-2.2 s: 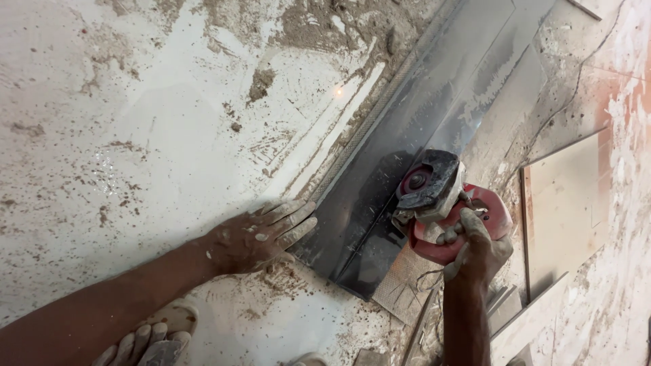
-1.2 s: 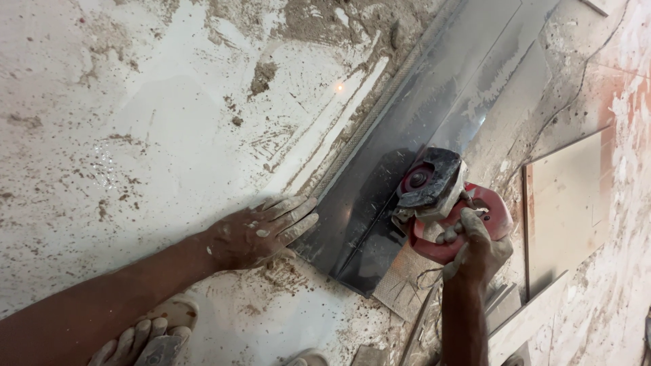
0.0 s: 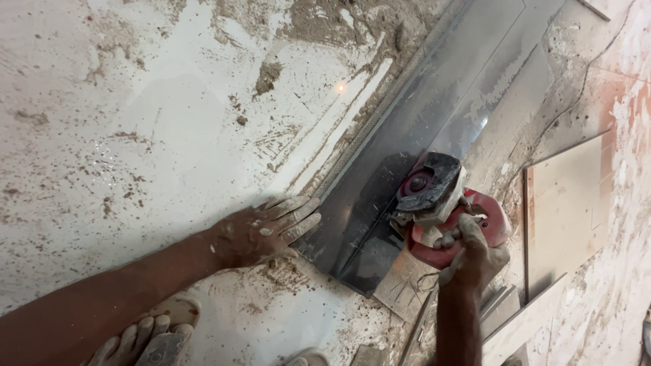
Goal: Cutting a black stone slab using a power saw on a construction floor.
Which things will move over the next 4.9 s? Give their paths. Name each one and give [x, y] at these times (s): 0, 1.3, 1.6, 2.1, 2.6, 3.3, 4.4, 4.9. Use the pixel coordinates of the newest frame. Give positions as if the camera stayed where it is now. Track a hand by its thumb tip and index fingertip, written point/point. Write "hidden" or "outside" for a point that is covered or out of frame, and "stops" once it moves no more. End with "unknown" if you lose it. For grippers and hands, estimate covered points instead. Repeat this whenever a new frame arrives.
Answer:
red and black power saw: [445, 209] [440, 212] [440, 213] [439, 214] [438, 217] [433, 221] [447, 209] [443, 211]
left hand: [271, 262]/[293, 241] [276, 263]/[295, 235] [295, 256]/[307, 220] [291, 258]/[304, 227] [282, 261]/[304, 243] [288, 259]/[304, 230] [280, 263]/[301, 245] [283, 263]/[304, 243]
right hand: [467, 218]/[474, 210] [463, 221]/[471, 210] [464, 223]/[473, 212] [463, 227]/[471, 215] [462, 228]/[470, 216] [460, 231]/[468, 220] [471, 218]/[476, 209] [468, 220]/[478, 208]

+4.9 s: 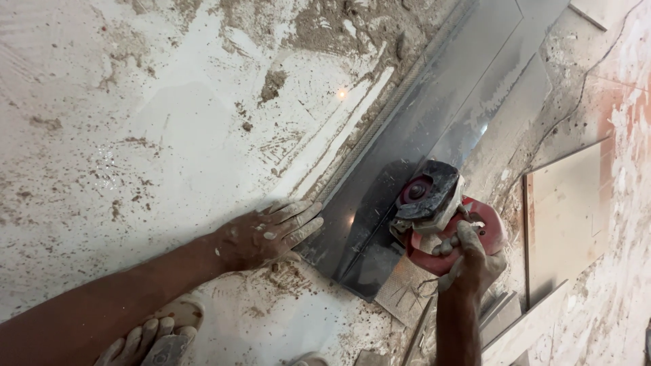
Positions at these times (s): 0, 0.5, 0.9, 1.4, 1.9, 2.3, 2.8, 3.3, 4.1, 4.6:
red and black power saw: [441, 217] [440, 218] [438, 220] [436, 222] [435, 223] [433, 225] [431, 226] stops
left hand: [283, 267]/[304, 247] [295, 260]/[304, 225] [295, 257]/[310, 226] [297, 257]/[313, 222] [283, 264]/[303, 246] [282, 264]/[305, 246] [281, 264]/[302, 247] [292, 259]/[309, 227] [286, 261]/[307, 240] [281, 261]/[302, 243]
right hand: [466, 226]/[476, 215] [463, 228]/[472, 217] [462, 230]/[469, 221] [460, 233]/[466, 225] [460, 235]/[466, 226] [456, 236]/[465, 226] [455, 240]/[466, 228] [453, 243]/[464, 229] [453, 243]/[458, 232] [452, 244]/[463, 227]

